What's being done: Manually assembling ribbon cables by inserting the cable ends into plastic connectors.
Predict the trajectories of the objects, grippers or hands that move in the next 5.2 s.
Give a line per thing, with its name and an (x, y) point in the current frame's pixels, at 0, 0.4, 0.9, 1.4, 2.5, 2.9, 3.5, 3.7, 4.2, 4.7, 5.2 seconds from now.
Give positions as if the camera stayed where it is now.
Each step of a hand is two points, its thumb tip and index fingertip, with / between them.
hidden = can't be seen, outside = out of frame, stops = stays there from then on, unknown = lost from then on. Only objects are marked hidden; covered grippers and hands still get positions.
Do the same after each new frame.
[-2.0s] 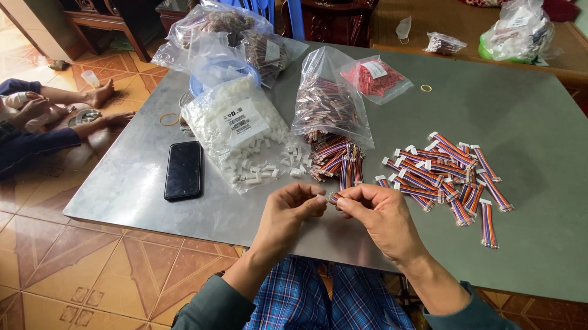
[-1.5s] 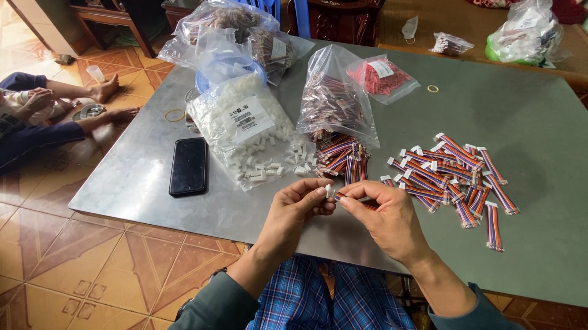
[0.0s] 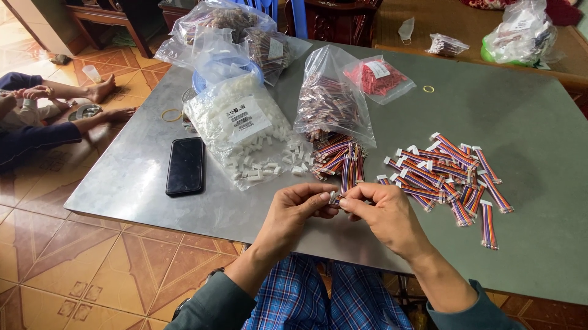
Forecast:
left hand: (329, 194)/(334, 187) (332, 200)/(336, 189) (329, 204)/(334, 193) (331, 204)/(336, 192) (328, 204)/(333, 193) (328, 205)/(333, 193) (326, 203)/(333, 194) (327, 205)/(333, 194) (324, 204)/(330, 193) (327, 193)/(332, 189) (330, 190)/(334, 201)
right hand: (344, 203)/(344, 212) (344, 207)/(349, 216) (345, 202)/(342, 210) (343, 201)/(340, 204) (340, 208)/(343, 211) (339, 201)/(339, 201) (339, 204)/(340, 207) (340, 204)/(339, 206) (331, 210)/(335, 212) (334, 204)/(335, 211) (331, 198)/(329, 207)

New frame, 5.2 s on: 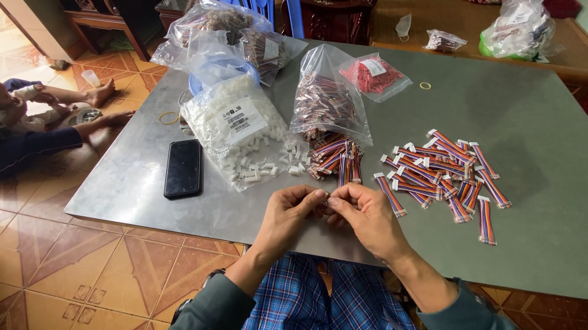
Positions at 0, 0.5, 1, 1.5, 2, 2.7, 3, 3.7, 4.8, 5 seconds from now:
striped ribbon cable: (332, 201) (331, 200) (334, 202) (382, 191) (395, 196) (423, 175) stops
white plastic connector: (326, 199) (342, 194) (357, 190) (371, 185) (383, 182) (402, 182) stops
striped ribbon cable: (343, 171) (343, 171) (343, 171) (343, 171) (313, 190) (330, 188) (336, 192) (338, 211) (337, 227) (340, 226)
striped ribbon cable with white connector: (390, 194) (390, 194) (390, 194) (390, 194) (404, 205) (405, 191) stops
left hand: (326, 189)/(331, 200) (323, 189)/(326, 205) (328, 190)/(330, 204) (348, 197)/(329, 204) (327, 182)/(327, 183) (334, 210)/(336, 213) (337, 217)/(337, 220) (334, 204)/(330, 205) stops
right hand: (327, 197)/(325, 206) (328, 196)/(327, 206) (328, 205)/(328, 210) (375, 188)/(372, 203) (384, 188)/(386, 195) (320, 207)/(321, 201) (327, 204)/(328, 203) (332, 203)/(332, 205) (319, 220)/(328, 228) (325, 223)/(331, 230)

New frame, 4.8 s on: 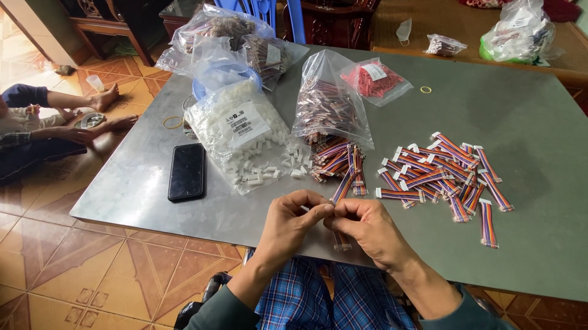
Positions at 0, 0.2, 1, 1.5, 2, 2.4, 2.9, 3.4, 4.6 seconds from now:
striped ribbon cable: (339, 229) (342, 229) (359, 210) (343, 199) (339, 194) (339, 194) (336, 195) (339, 197) (342, 200)
left hand: (336, 206)/(331, 209) (336, 206)/(331, 209) (294, 183)/(293, 169) (313, 197)/(315, 194) (327, 189)/(330, 183) (322, 185)/(327, 180) (325, 186)/(331, 182) (328, 190)/(333, 185) (330, 202)/(334, 189)
right hand: (321, 222)/(330, 230) (327, 226)/(333, 232) (340, 197)/(341, 203) (336, 199)/(337, 203) (338, 197)/(340, 203) (337, 195)/(342, 204) (339, 197)/(340, 204) (344, 201)/(346, 209) (345, 206)/(348, 212)

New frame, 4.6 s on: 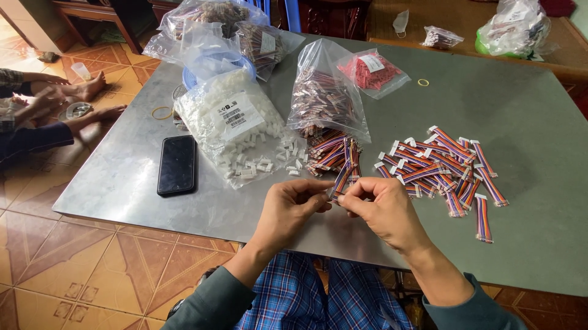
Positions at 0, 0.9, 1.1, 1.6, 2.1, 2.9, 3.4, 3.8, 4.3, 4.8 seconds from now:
left hand: (326, 198)/(331, 184) (326, 197)/(331, 185) (327, 200)/(331, 186) (323, 198)/(329, 186) (323, 199)/(330, 187) (325, 197)/(328, 186) (322, 186)/(326, 193) (325, 189)/(328, 198) (319, 183)/(322, 201) (325, 185)/(330, 199)
right hand: (341, 202)/(345, 208) (334, 203)/(340, 207) (333, 202)/(337, 205) (333, 200)/(334, 200) (335, 198)/(335, 198) (330, 202)/(332, 204) (330, 198)/(328, 199) (328, 197)/(324, 203) (322, 203)/(324, 204) (322, 199)/(320, 206)

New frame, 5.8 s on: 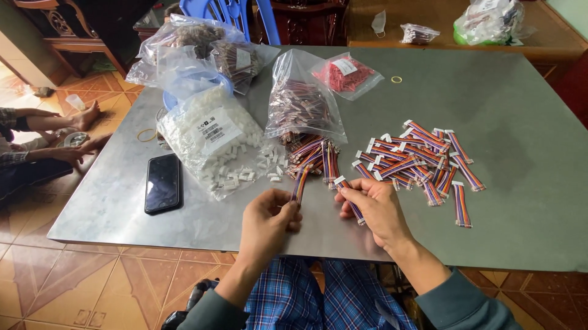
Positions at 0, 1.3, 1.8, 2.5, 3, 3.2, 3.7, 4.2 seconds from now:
striped ribbon cable: (352, 202) (377, 183) stops
white plastic connector: (339, 181) (358, 174) stops
striped ribbon cable: (299, 187) (314, 198) (316, 212) (316, 229) (318, 228) (319, 230) (324, 233) (303, 202)
left hand: (295, 204)/(298, 201) (313, 219)/(302, 180) (309, 210)/(308, 192) (310, 205)/(306, 206) (309, 205)/(303, 208) (312, 203)/(308, 206) (314, 207)/(310, 207) (297, 195)/(297, 202)
right hand: (340, 190)/(339, 194) (308, 200)/(310, 200) (306, 204)/(313, 209) (301, 219)/(307, 224) (301, 221)/(307, 225) (304, 224)/(308, 227) (307, 226)/(315, 229) (300, 206)/(299, 206)

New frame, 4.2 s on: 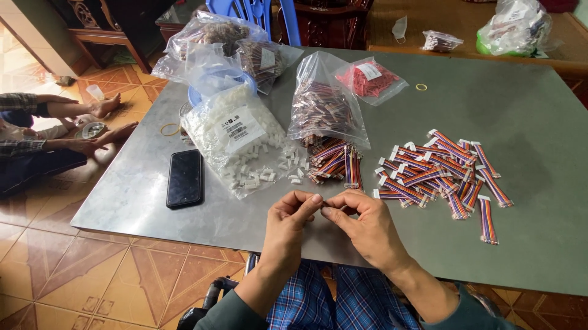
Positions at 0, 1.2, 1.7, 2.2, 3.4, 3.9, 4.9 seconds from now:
striped ribbon cable: (325, 205) (337, 200) (336, 200) (336, 197) (335, 199) (336, 199) (341, 209)
white plastic connector: hidden (297, 194) (308, 194) (320, 193) (326, 196) (327, 198) (331, 204)
left hand: (319, 198)/(318, 205) (297, 200)/(296, 189) (310, 193)/(309, 188) (316, 189)/(321, 186) (321, 195)/(328, 188) (322, 196)/(328, 188) (327, 207)/(331, 195)
right hand: (322, 210)/(320, 209) (330, 202)/(333, 209) (330, 202)/(333, 207) (336, 200)/(339, 209) (334, 204)/(334, 208) (335, 204)/(336, 209) (338, 213)/(343, 216)

